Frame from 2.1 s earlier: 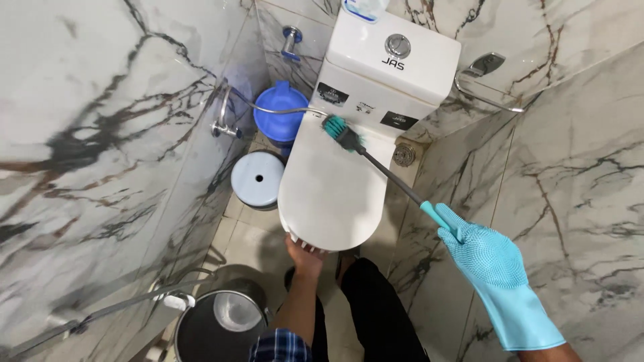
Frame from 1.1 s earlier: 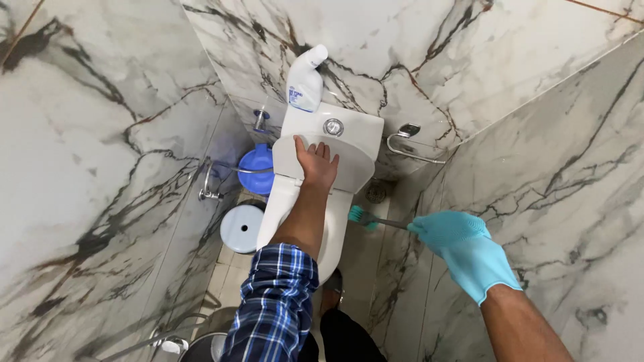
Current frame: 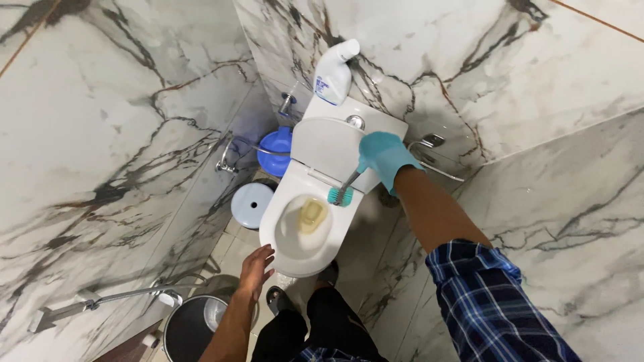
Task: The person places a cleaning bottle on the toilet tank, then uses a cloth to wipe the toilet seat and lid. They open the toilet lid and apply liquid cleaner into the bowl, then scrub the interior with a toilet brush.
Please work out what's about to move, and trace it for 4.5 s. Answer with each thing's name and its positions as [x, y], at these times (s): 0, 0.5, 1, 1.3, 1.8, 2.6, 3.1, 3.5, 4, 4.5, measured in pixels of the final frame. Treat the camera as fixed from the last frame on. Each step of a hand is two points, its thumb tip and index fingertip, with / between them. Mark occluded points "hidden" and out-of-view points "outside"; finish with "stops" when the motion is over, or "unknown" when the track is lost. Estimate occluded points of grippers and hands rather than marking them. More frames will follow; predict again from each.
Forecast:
teal and grey toilet brush: [351, 180] [351, 164] [352, 164] [362, 167] [346, 170] [337, 192] [328, 208] stops
white bottle cap: [351, 47] [351, 47] [351, 47] [351, 47] [351, 47] [351, 47] [351, 47] [351, 47] [351, 47] [331, 57]
left hand: [267, 249]/[270, 245] [274, 245]/[279, 242] [270, 249]/[276, 248] [269, 251]/[275, 249] [272, 253]/[278, 251] [314, 188]/[314, 185] [338, 232]/[341, 235] [316, 235]/[321, 234] [297, 242]/[302, 241] [294, 227]/[299, 223]
right hand: [363, 165]/[368, 159] [364, 130]/[362, 134] [360, 114]/[365, 112] [368, 112]/[380, 103] [355, 115]/[358, 108] [339, 149]/[338, 149] [351, 184]/[352, 172] [348, 159]/[354, 140] [332, 64]/[349, 25] [327, 64]/[338, 48]

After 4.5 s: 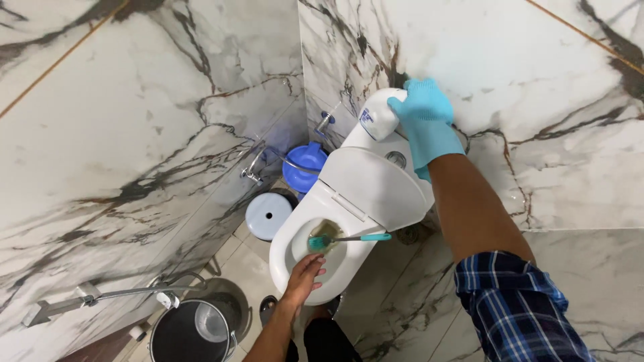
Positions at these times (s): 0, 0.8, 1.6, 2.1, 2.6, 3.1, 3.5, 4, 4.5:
white toilet cleaner bottle: [380, 114] [308, 156] [297, 257] [274, 324] [264, 288] [288, 281] [346, 216] [366, 197] [360, 176]
white bottle cap: [401, 104] [357, 137] [339, 234] [307, 314] [299, 300] [339, 268] [404, 197] [438, 154] [412, 143]
left hand: [320, 261]/[324, 255] [330, 183]/[297, 125] [302, 276]/[337, 198] [260, 329]/[323, 275] [270, 288]/[311, 223] [287, 286]/[339, 230] [340, 233]/[386, 185] [355, 211]/[391, 166] [350, 197]/[380, 148]
right hand: [390, 103]/[406, 89] [335, 136]/[350, 131] [312, 246]/[356, 230] [289, 330]/[303, 288] [304, 310]/[306, 294] [315, 291]/[323, 194] [400, 207]/[392, 181] [410, 165]/[413, 101] [409, 143]/[398, 125]

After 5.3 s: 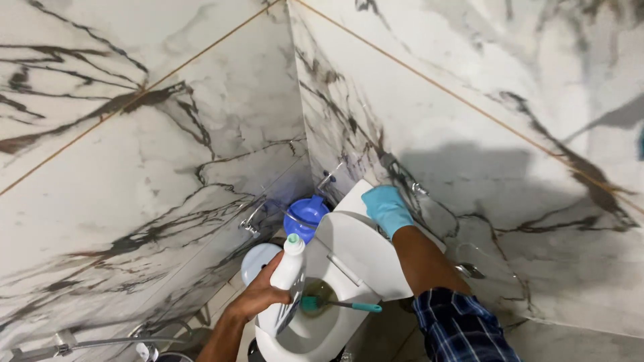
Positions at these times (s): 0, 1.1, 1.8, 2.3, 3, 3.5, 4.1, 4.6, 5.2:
white toilet cleaner bottle: [283, 287] [299, 300] outside [322, 349] [311, 321] [334, 321] [350, 336] outside outside
left hand: [287, 300]/[289, 250] [275, 354]/[295, 288] outside outside outside outside outside outside outside
right hand: [370, 201]/[369, 200] outside/[313, 291] outside outside/[298, 360] [281, 356]/[289, 332] [316, 357]/[313, 322] outside/[331, 343] outside outside

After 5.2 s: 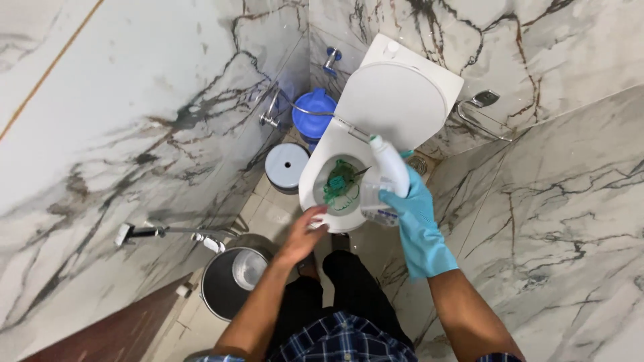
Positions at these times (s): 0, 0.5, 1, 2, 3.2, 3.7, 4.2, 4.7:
teal and grey toilet brush: [362, 172] [362, 172] [362, 172] [362, 172] [346, 202] [355, 203] [370, 191] [356, 205]
white toilet cleaner bottle: [385, 185] [406, 119] [446, 57] [453, 70] [453, 70] hidden hidden hidden
left hand: [327, 227]/[326, 208] [413, 121]/[403, 88] [390, 157]/[385, 144] [368, 176]/[366, 169] [359, 265]/[360, 263] [357, 281]/[357, 277] [347, 281]/[348, 277] [342, 281]/[343, 277]
right hand: [380, 195]/[393, 165] [423, 116]/[426, 99] [457, 56]/[470, 43] [476, 65]/[497, 50] [359, 207]/[359, 208] [370, 216]/[369, 210] [381, 204]/[382, 195] [355, 201]/[355, 200]

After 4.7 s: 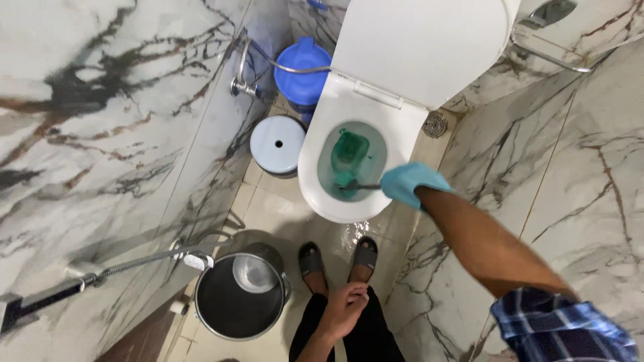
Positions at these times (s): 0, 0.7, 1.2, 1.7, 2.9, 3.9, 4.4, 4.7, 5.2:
teal and grey toilet brush: [367, 187] [354, 161] [359, 172] [363, 164] [350, 176] [371, 172] [377, 162] [374, 156] [374, 155]
left hand: [365, 296]/[365, 287] [374, 295]/[373, 286] [366, 305]/[366, 297] [361, 296]/[360, 291] [358, 298]/[358, 293] [358, 296]/[358, 292] [358, 296]/[358, 291] [356, 298]/[356, 292] [369, 314]/[369, 308]
right hand: [370, 185]/[370, 184] [367, 180]/[365, 198] [368, 186]/[367, 187] [376, 187]/[375, 177] [358, 201]/[359, 205] [401, 183]/[400, 174] [401, 182]/[399, 177] [400, 177]/[398, 168] [392, 167]/[391, 165]

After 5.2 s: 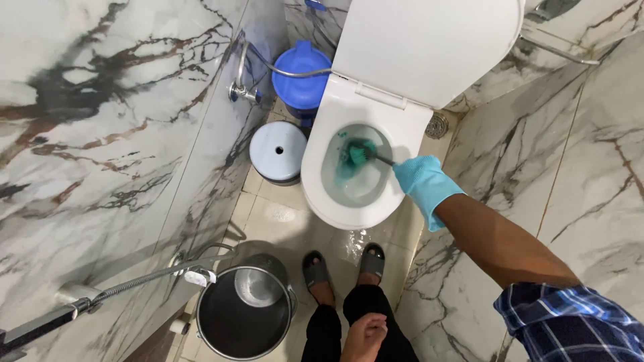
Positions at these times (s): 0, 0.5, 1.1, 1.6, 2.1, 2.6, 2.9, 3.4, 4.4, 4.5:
teal and grey toilet brush: [383, 160] [377, 155] [378, 149] [385, 153] [377, 183] [361, 183] [383, 176] [388, 173] [390, 172] [386, 178]
left hand: [384, 327]/[383, 320] [385, 320]/[383, 314] [389, 323]/[388, 317] [392, 321]/[390, 316] [388, 318]/[387, 312] [377, 327]/[377, 320] [383, 319]/[382, 315] [383, 308]/[382, 303] [382, 319]/[382, 312] [382, 317]/[381, 311]
right hand: [401, 172]/[399, 170] [392, 164]/[398, 167] [403, 167]/[399, 158] [406, 169]/[404, 162] [395, 194]/[398, 190] [370, 201]/[371, 207] [411, 198]/[410, 192] [408, 185]/[410, 184] [409, 185]/[407, 186] [403, 197]/[401, 195]

